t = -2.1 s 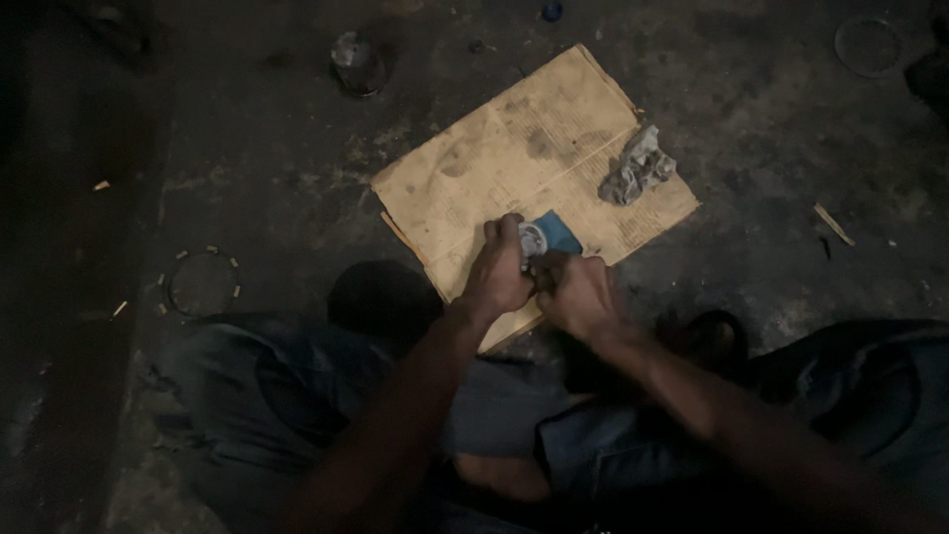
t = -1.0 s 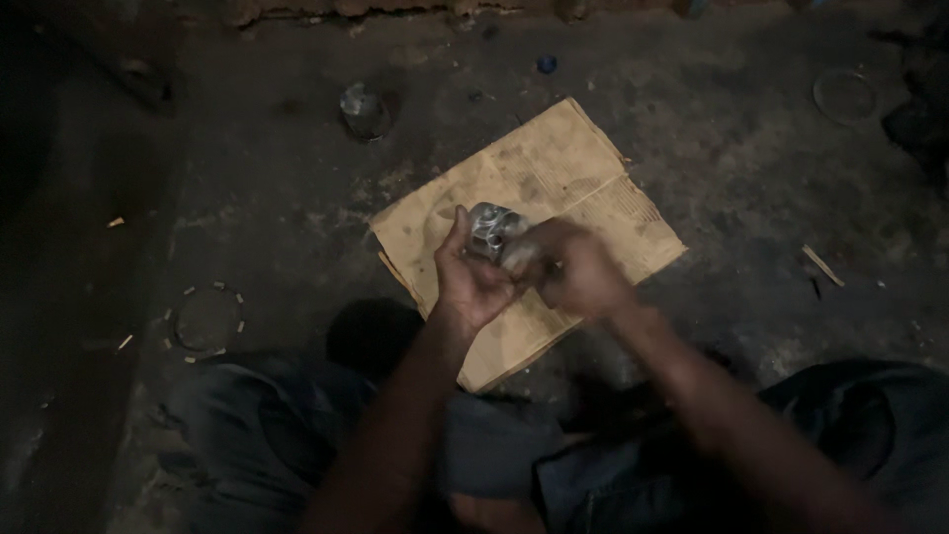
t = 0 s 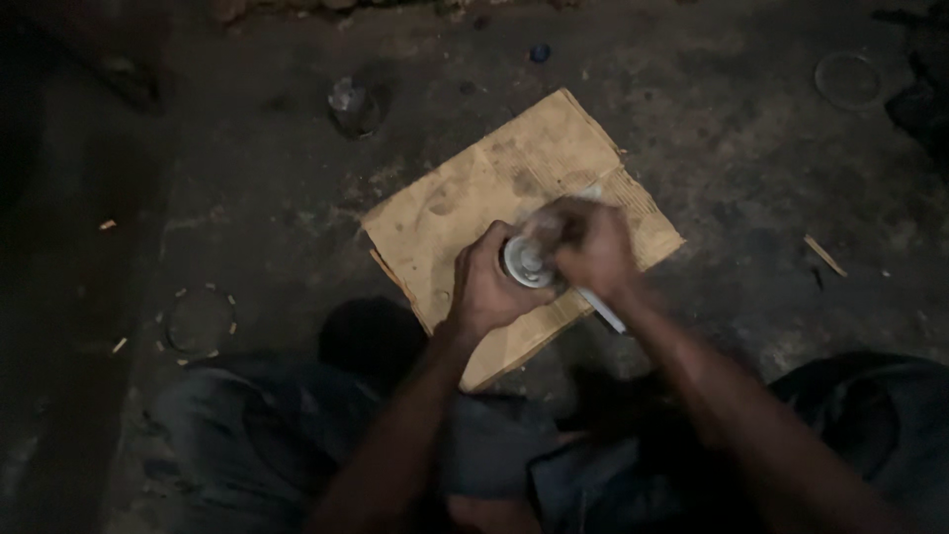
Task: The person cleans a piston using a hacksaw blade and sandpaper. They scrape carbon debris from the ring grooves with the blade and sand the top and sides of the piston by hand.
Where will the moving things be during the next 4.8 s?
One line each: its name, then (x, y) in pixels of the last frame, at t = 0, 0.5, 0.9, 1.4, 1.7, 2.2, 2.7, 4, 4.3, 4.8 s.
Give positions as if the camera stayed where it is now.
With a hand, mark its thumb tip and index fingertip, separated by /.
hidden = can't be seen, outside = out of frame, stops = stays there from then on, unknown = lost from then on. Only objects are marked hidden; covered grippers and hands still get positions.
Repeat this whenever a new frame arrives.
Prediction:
metal piston: (526, 260) (500, 246) (499, 254) (506, 254) (512, 264) (507, 254) (517, 257) (513, 257) (521, 256) (522, 280)
blue sandpaper piece: (543, 275) (539, 271) (544, 224) (508, 239) (512, 233) (515, 229) (492, 256) (498, 258) (493, 273) (497, 244)
crumpled grey rag: (552, 227) (605, 230) stops
left hand: (559, 286)/(523, 241) (460, 216)/(492, 225) (467, 215)/(492, 225) (489, 214)/(508, 233) (490, 223)/(515, 234) (493, 223)/(517, 229) (506, 221)/(511, 235) (507, 230)/(519, 242) (501, 248)/(520, 242) (520, 232)/(533, 249)
right hand: (549, 249)/(536, 228) (541, 306)/(543, 280) (562, 253)/(544, 220) (515, 248)/(512, 230) (522, 235)/(522, 225) (534, 265)/(513, 234) (527, 285)/(498, 275) (541, 304)/(518, 291) (537, 294)/(519, 294) (528, 275)/(508, 263)

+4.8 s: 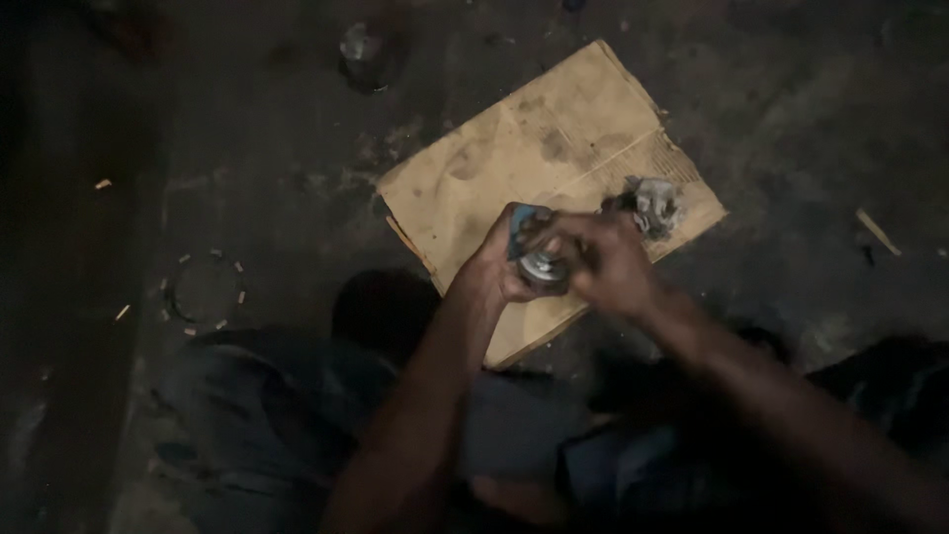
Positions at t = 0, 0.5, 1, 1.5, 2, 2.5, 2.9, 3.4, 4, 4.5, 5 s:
metal piston: (541, 261) (538, 240) (540, 245) (536, 250) (531, 261) (534, 254) stops
blue sandpaper piece: (523, 225) (509, 252) (517, 261) (550, 222) (535, 248) (545, 246) hidden hidden hidden hidden hidden
left hand: (540, 210)/(554, 228) (534, 215)/(550, 233) (542, 212)/(553, 233) (534, 208)/(552, 222) (535, 215)/(545, 231) (531, 214)/(545, 229) (533, 213)/(542, 225) (528, 212)/(538, 223) stops
right hand: (553, 258)/(531, 245) (569, 287)/(536, 278) (561, 288)/(529, 277) (570, 273)/(550, 241) (539, 273)/(539, 242) (570, 280)/(543, 248) (569, 281)/(547, 252) (567, 291)/(540, 253) (570, 267)/(546, 236) (572, 255)/(550, 231) (566, 257)/(545, 233)

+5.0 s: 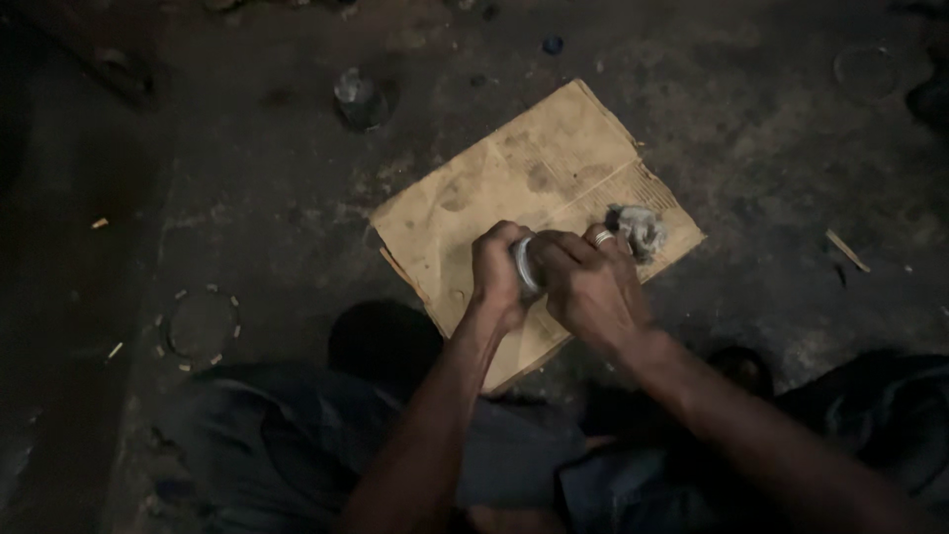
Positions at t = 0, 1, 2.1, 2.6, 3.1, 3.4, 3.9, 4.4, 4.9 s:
blue sandpaper piece: hidden (571, 219) hidden (564, 233) (550, 242) hidden hidden hidden hidden
left hand: (518, 230)/(526, 239) (516, 216)/(524, 224) (531, 229)/(544, 245) (534, 227)/(548, 237) (514, 232)/(557, 236) (513, 209)/(560, 233) (521, 213)/(550, 240) (521, 225)/(542, 234) (528, 225)/(545, 233)
right hand: (557, 273)/(537, 250) (582, 224)/(574, 212) (559, 268)/(543, 250) (573, 294)/(544, 263) (599, 267)/(559, 248) (601, 268)/(550, 237) (569, 285)/(536, 245) (565, 282)/(540, 232) (571, 300)/(543, 248)

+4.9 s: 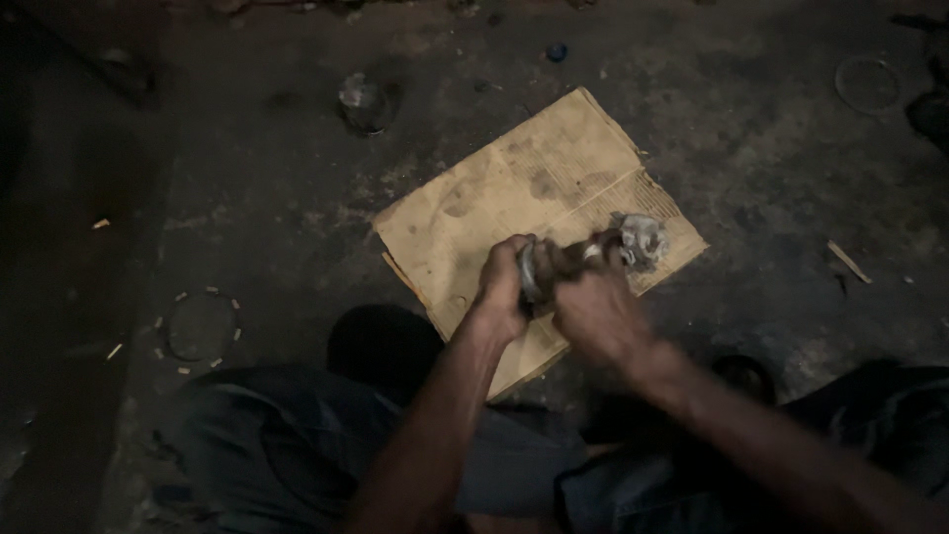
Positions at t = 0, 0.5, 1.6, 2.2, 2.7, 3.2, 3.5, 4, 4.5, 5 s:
blue sandpaper piece: hidden hidden hidden (550, 264) (527, 244) (536, 251) (540, 248) (546, 242) (552, 236) (566, 241)
left hand: (529, 232)/(546, 239) (525, 230)/(538, 243) (520, 244)/(540, 255) (515, 235)/(555, 241) (508, 230)/(543, 234) (498, 226)/(529, 232) (511, 227)/(539, 235) (505, 223)/(538, 225) (504, 226)/(533, 225) (519, 229)/(547, 230)
right hand: (571, 306)/(544, 254) (564, 336)/(550, 285) (574, 336)/(547, 259) (544, 369)/(516, 250) (551, 343)/(523, 238) (545, 339)/(517, 239) (543, 313)/(530, 224) (545, 308)/(526, 229) (547, 315)/(534, 232) (556, 318)/(543, 224)

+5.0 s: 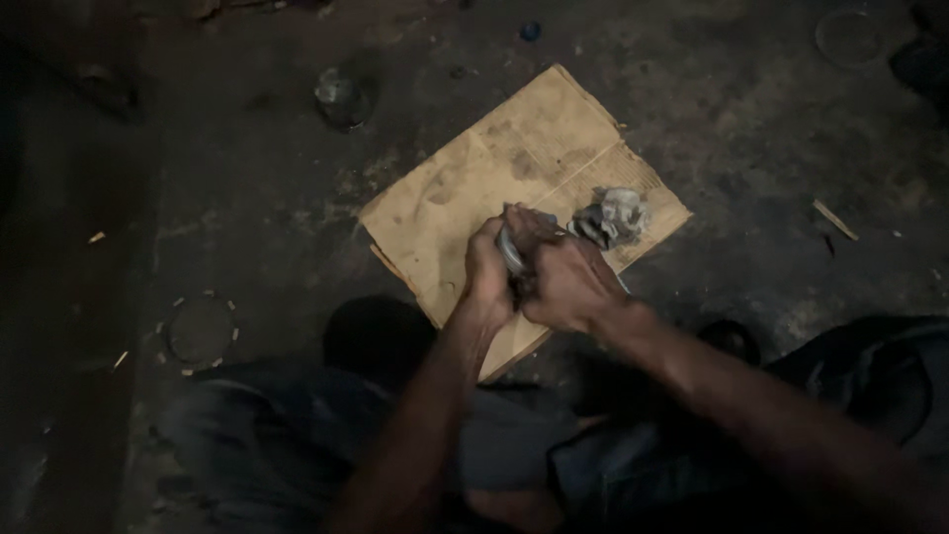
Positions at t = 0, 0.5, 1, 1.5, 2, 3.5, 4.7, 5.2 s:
metal piston: (512, 254) (509, 248) (512, 248) (510, 249) (502, 229) (495, 227) (492, 233) (498, 247)
blue sandpaper piece: (541, 221) (542, 212) (540, 220) (539, 229) (505, 217) (522, 229) (538, 218) (526, 213)
left hand: (497, 212)/(525, 212) (496, 213)/(518, 216) (501, 214)/(523, 219) (490, 207)/(518, 218) (486, 189)/(503, 218) (479, 188)/(507, 198) (474, 204)/(510, 203) (477, 219)/(512, 210)
right hand: (536, 298)/(518, 205) (551, 304)/(548, 272) (545, 305)/(545, 278) (536, 300)/(513, 202) (532, 309)/(501, 225) (531, 324)/(491, 227) (545, 325)/(503, 218) (534, 320)/(494, 217)

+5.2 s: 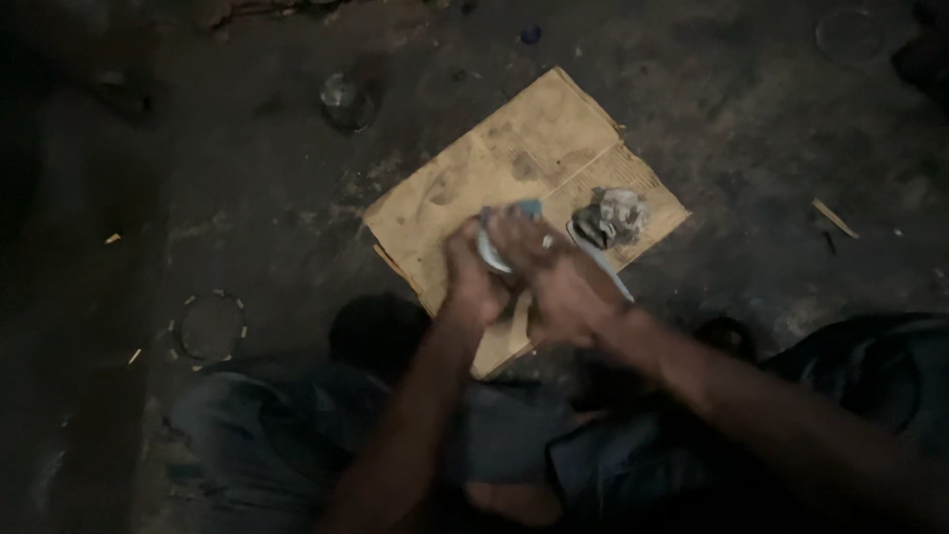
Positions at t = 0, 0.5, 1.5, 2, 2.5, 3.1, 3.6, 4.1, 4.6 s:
blue sandpaper piece: (520, 214) (515, 211) (527, 226) (515, 217) (543, 206) (513, 230) (519, 230) (539, 216) (545, 207)
left hand: (473, 220)/(508, 211) (480, 215)/(506, 212) (478, 200)/(506, 209) (486, 209)/(515, 224) (451, 189)/(507, 215) (483, 204)/(512, 211) (491, 211)/(507, 219) (483, 207)/(508, 214) (480, 208)/(499, 212)
right hand: (530, 319)/(489, 218) (529, 305)/(498, 212) (538, 327)/(521, 276) (543, 257)/(504, 218) (562, 210)/(542, 191) (541, 249)/(513, 229) (536, 243)/(516, 230) (540, 229)/(534, 219) (545, 205)/(529, 189)

